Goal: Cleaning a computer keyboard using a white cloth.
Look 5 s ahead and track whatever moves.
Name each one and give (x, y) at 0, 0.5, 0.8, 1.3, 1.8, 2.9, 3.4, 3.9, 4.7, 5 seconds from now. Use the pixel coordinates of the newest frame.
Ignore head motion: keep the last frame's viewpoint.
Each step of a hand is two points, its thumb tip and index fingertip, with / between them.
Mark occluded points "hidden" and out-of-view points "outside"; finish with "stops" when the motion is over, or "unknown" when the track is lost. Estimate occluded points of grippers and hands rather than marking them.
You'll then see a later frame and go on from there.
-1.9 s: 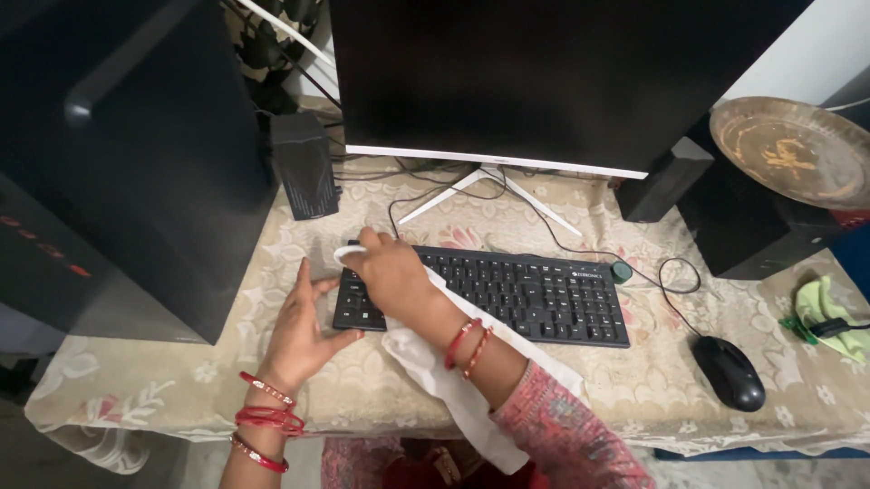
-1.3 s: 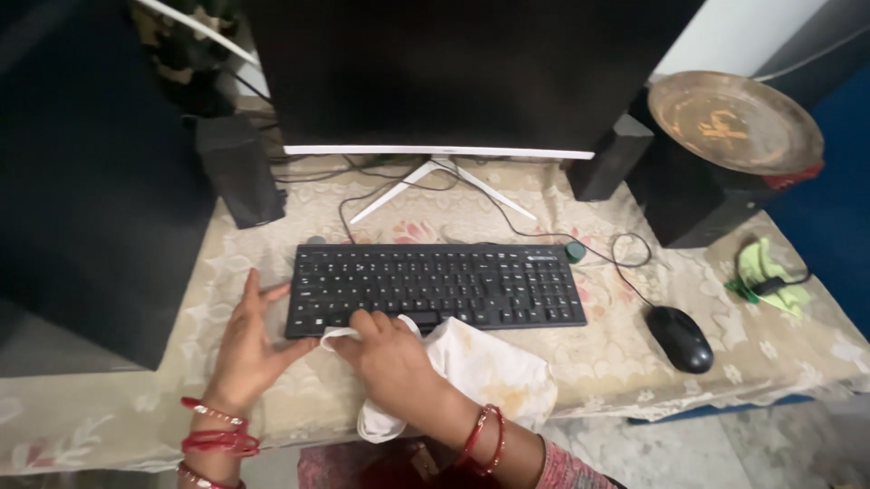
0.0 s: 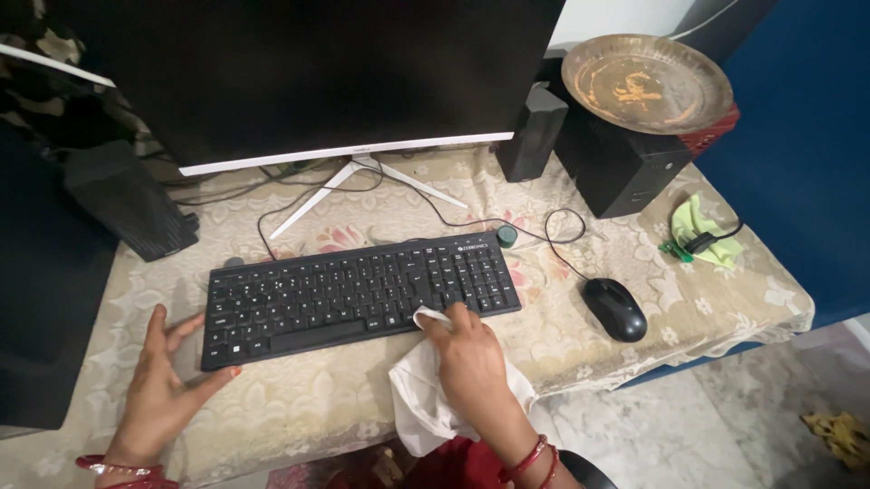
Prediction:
right hand: (450, 348)/(423, 319) (449, 336)/(424, 303) (447, 328)/(424, 300) (452, 331)/(423, 300) (457, 318)/(428, 287) (442, 289)/(415, 264) (437, 282)/(410, 266) (446, 277)/(420, 258) (405, 292)/(375, 267) (393, 300)/(363, 276)

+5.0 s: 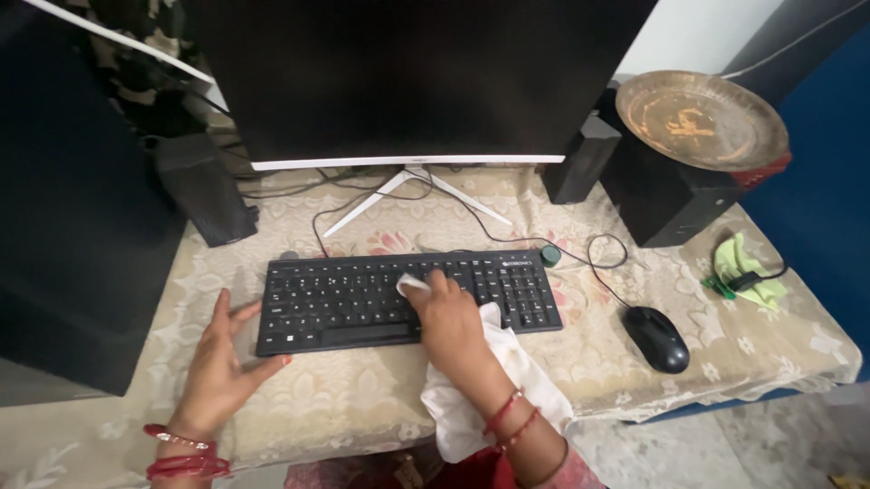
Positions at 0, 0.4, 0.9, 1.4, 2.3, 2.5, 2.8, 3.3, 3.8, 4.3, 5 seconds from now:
black computer keyboard: (405, 300) (407, 299) (409, 295) (414, 295) (418, 288) (417, 289) (417, 289) (418, 287) (422, 288) (422, 288) (413, 294)
white cloth: (465, 397) (511, 382) (496, 372) (492, 372) (483, 367) (476, 362) (472, 363) (461, 351) (459, 340) (434, 354) (439, 367)
right hand: (438, 310)/(411, 283) (431, 324)/(402, 295) (407, 323)/(380, 296) (385, 343)/(360, 318) (362, 326)/(327, 310) (349, 322)/(316, 308) (332, 327)/(301, 309) (314, 330)/(277, 310) (309, 293)/(282, 272) (336, 263)/(311, 258) (417, 260)/(393, 257)

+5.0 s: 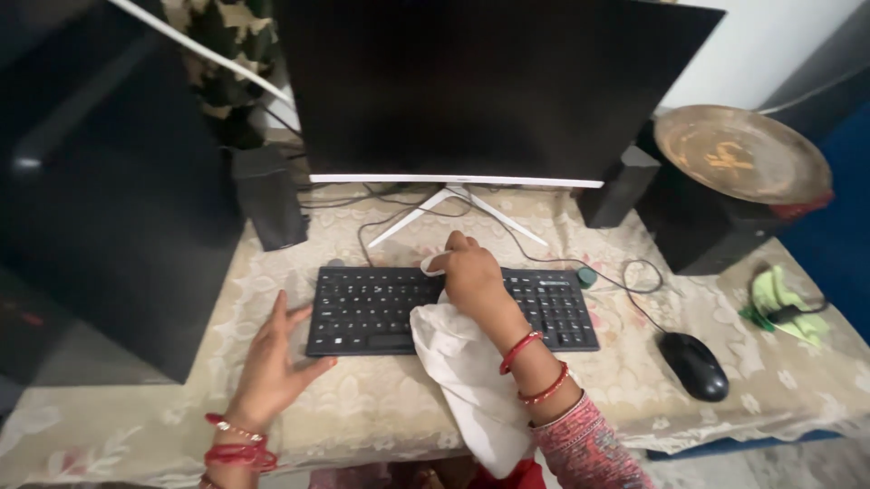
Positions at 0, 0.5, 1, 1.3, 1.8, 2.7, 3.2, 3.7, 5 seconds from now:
black computer keyboard: (449, 307) (443, 314) (434, 321) (424, 314) (418, 316) (450, 343) (440, 294) (449, 293) (451, 285)
white cloth: (470, 380) (524, 387) (532, 385) (545, 406) (594, 459) (595, 417) (591, 364) (591, 375) (483, 270)
left hand: (333, 361)/(276, 288) (330, 362)/(275, 291) (319, 365)/(267, 296) (313, 364)/(260, 295) (314, 365)/(249, 301) (305, 400)/(283, 365) (303, 326)/(273, 330) (313, 296)/(317, 281) (328, 270)/(334, 271)
right hand: (453, 275)/(430, 270) (552, 281)/(531, 275) (596, 302)/(584, 284) (630, 355)/(609, 338) (639, 366)/(627, 352) (637, 335)/(644, 301) (609, 254)/(636, 217) (588, 329)/(612, 288) (487, 291)/(495, 243)

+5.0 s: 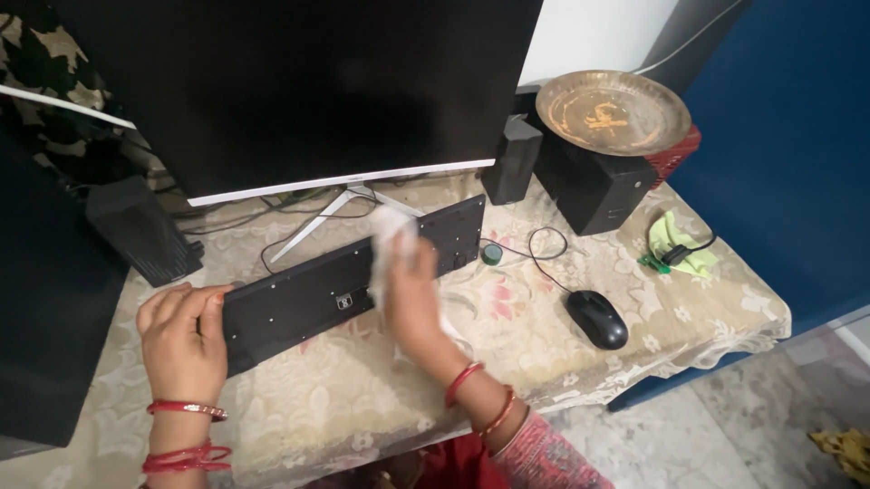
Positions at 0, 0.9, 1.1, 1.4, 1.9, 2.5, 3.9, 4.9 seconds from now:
white cloth: (389, 265) (362, 326) (344, 319) (334, 329) (445, 299) (466, 304) (477, 299) (507, 353)
left hand: (217, 294)/(226, 293) (228, 297)/(241, 283) (228, 299)/(241, 283) (225, 300)/(239, 285) (224, 301)/(238, 285) (220, 304)/(236, 288) (218, 304)/(235, 288) (224, 339)/(237, 313)
right hand: (399, 285)/(394, 236) (320, 347)/(273, 336) (296, 347)/(252, 338) (281, 368)/(244, 366) (415, 318)/(402, 315) (443, 315)/(406, 277) (459, 288)/(475, 256) (488, 326)/(500, 318)

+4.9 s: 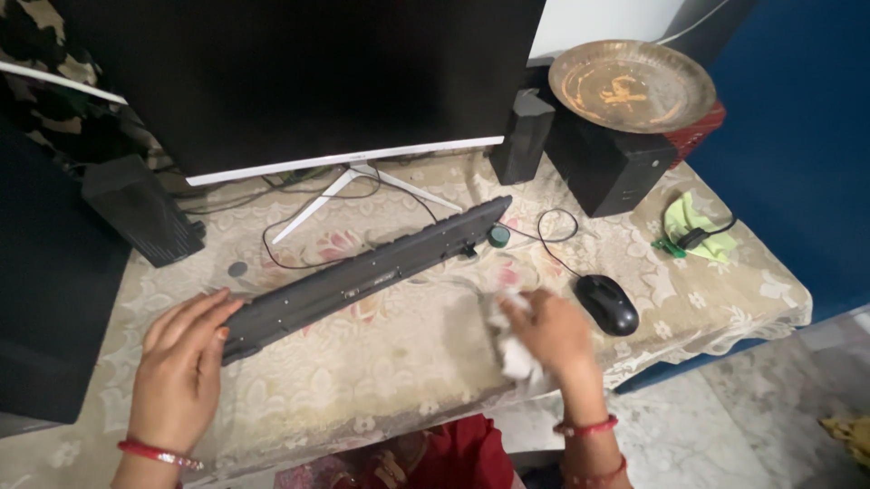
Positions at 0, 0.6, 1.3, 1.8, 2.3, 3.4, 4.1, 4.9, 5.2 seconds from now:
black computer keyboard: (371, 277) (362, 271) (361, 271) (372, 258) (368, 261) stops
white cloth: (517, 342) (547, 319) stops
left hand: (222, 329)/(235, 302) (213, 298)/(228, 279) (213, 302)/(227, 281) (224, 287)/(238, 264) (223, 285)/(236, 265) (222, 286)/(235, 265) (220, 290)/(234, 267) stops
right hand: (497, 312)/(509, 304) (490, 263)/(504, 180) (492, 242)/(527, 174) (516, 229)/(520, 190) (458, 303)/(442, 289) (296, 382)/(268, 358) (487, 281)/(483, 236) (491, 280)/(485, 258) (494, 262)/(499, 229)

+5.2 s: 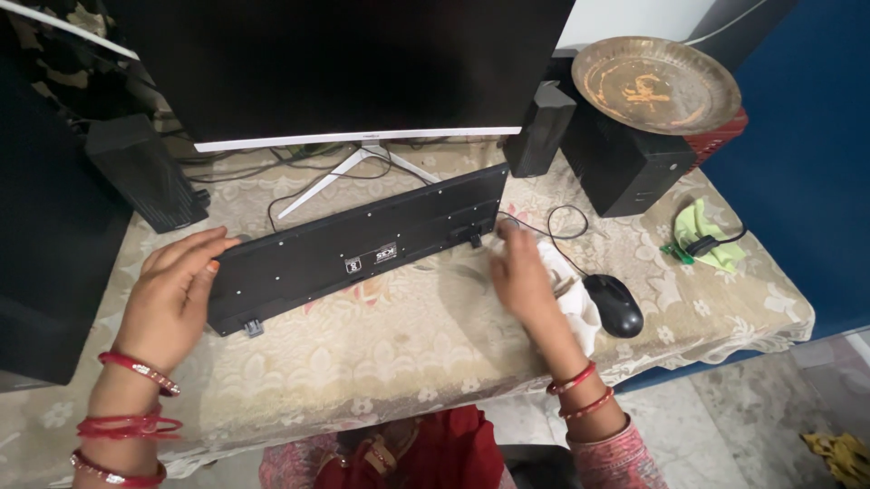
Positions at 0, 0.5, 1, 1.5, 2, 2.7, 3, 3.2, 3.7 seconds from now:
black computer keyboard: (364, 249) (369, 256) (367, 270) (359, 288) (363, 294) (369, 294) (369, 295) (368, 296) (366, 302)
left hand: (213, 265)/(231, 242) (174, 299)/(158, 273) (180, 327)/(176, 291) (195, 343)/(180, 284) (208, 349)/(190, 300) (185, 266)/(217, 276) (190, 265)/(222, 278) (195, 263)/(216, 275) (194, 271)/(206, 274)
right hand: (495, 255)/(503, 221) (531, 194)/(519, 189) (542, 216)/(533, 215) (529, 258)/(531, 241) (525, 259)/(527, 247) (513, 240)/(513, 229) (522, 237)/(518, 226) (522, 239)/(520, 226) (522, 254)/(528, 232)

